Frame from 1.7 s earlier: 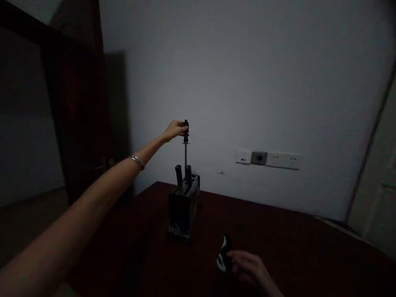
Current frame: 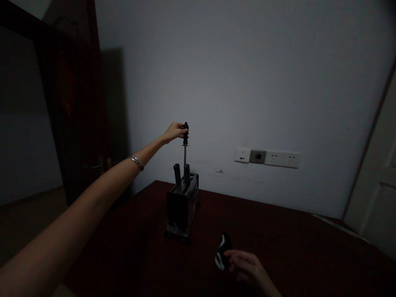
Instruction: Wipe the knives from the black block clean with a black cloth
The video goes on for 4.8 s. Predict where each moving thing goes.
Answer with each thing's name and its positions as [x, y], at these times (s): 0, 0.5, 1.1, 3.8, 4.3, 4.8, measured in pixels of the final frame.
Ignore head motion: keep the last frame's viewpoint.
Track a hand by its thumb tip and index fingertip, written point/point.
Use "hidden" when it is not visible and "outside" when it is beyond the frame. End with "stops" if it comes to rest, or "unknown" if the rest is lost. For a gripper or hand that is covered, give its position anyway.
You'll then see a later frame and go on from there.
black-handled sharpening steel: [186, 144] [185, 149] [184, 155] [183, 161] [183, 163] [184, 166]
left hand: [189, 131]/[188, 132] [188, 137]/[188, 137] [186, 143]/[188, 138] [186, 164]/[184, 160] [185, 166]/[184, 161] [182, 170]/[185, 166]

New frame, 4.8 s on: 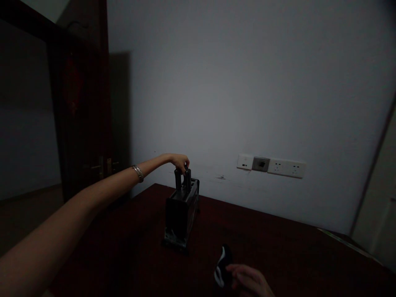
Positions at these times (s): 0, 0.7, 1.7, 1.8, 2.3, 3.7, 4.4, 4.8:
black cloth with white edge: [222, 266] [223, 268] [226, 268] [226, 270] [228, 275] [238, 276] [276, 290] outside
left hand: [183, 175]/[186, 171] [180, 170]/[186, 165] [230, 233]/[223, 233] [234, 242]/[223, 242] [235, 254]/[230, 254] [221, 264]/[220, 256] [248, 271]/[246, 246] outside/[308, 283]
right hand: [237, 272]/[228, 271] [237, 272]/[229, 275] [245, 267]/[243, 264] [245, 268]/[243, 264] [248, 269]/[244, 263] [255, 259]/[255, 255] [284, 253]/[285, 258] outside

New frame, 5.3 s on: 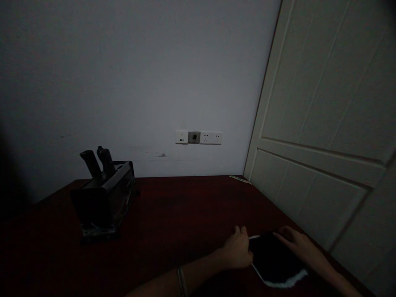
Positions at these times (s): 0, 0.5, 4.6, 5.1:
black-handled sharpening steel: [103, 158] [103, 158] hidden [241, 160]
black knife block: [105, 200] [105, 200] hidden [243, 195]
left hand: [251, 259]/[246, 230] [230, 238]/[230, 215] unknown
right hand: [276, 235]/[277, 235] [270, 219]/[270, 211] unknown

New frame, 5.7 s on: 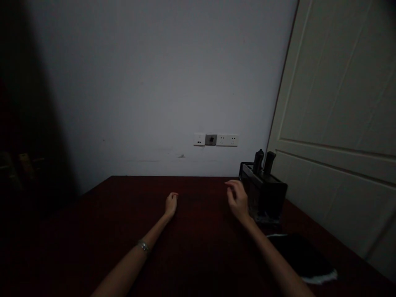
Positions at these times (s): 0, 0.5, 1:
left hand: [175, 196]/[179, 196] [185, 201]/[183, 197] [186, 204]/[182, 197]
right hand: [230, 189]/[226, 185] [211, 203]/[212, 198] [211, 204]/[212, 199]

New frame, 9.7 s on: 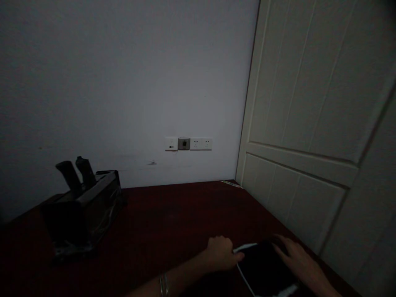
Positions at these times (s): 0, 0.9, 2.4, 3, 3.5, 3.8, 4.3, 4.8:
black cloth with white edge: [265, 268] [247, 259] outside outside outside stops
left hand: [244, 256]/[230, 255] [229, 238]/[223, 238] outside/[37, 284] outside/[66, 293] [154, 233]/[153, 223] [161, 220]/[159, 211] unknown
right hand: [274, 245]/[271, 237] [257, 245]/[257, 248] outside/[73, 295] outside/[79, 291] [170, 221]/[172, 210] [172, 216]/[174, 209] stops

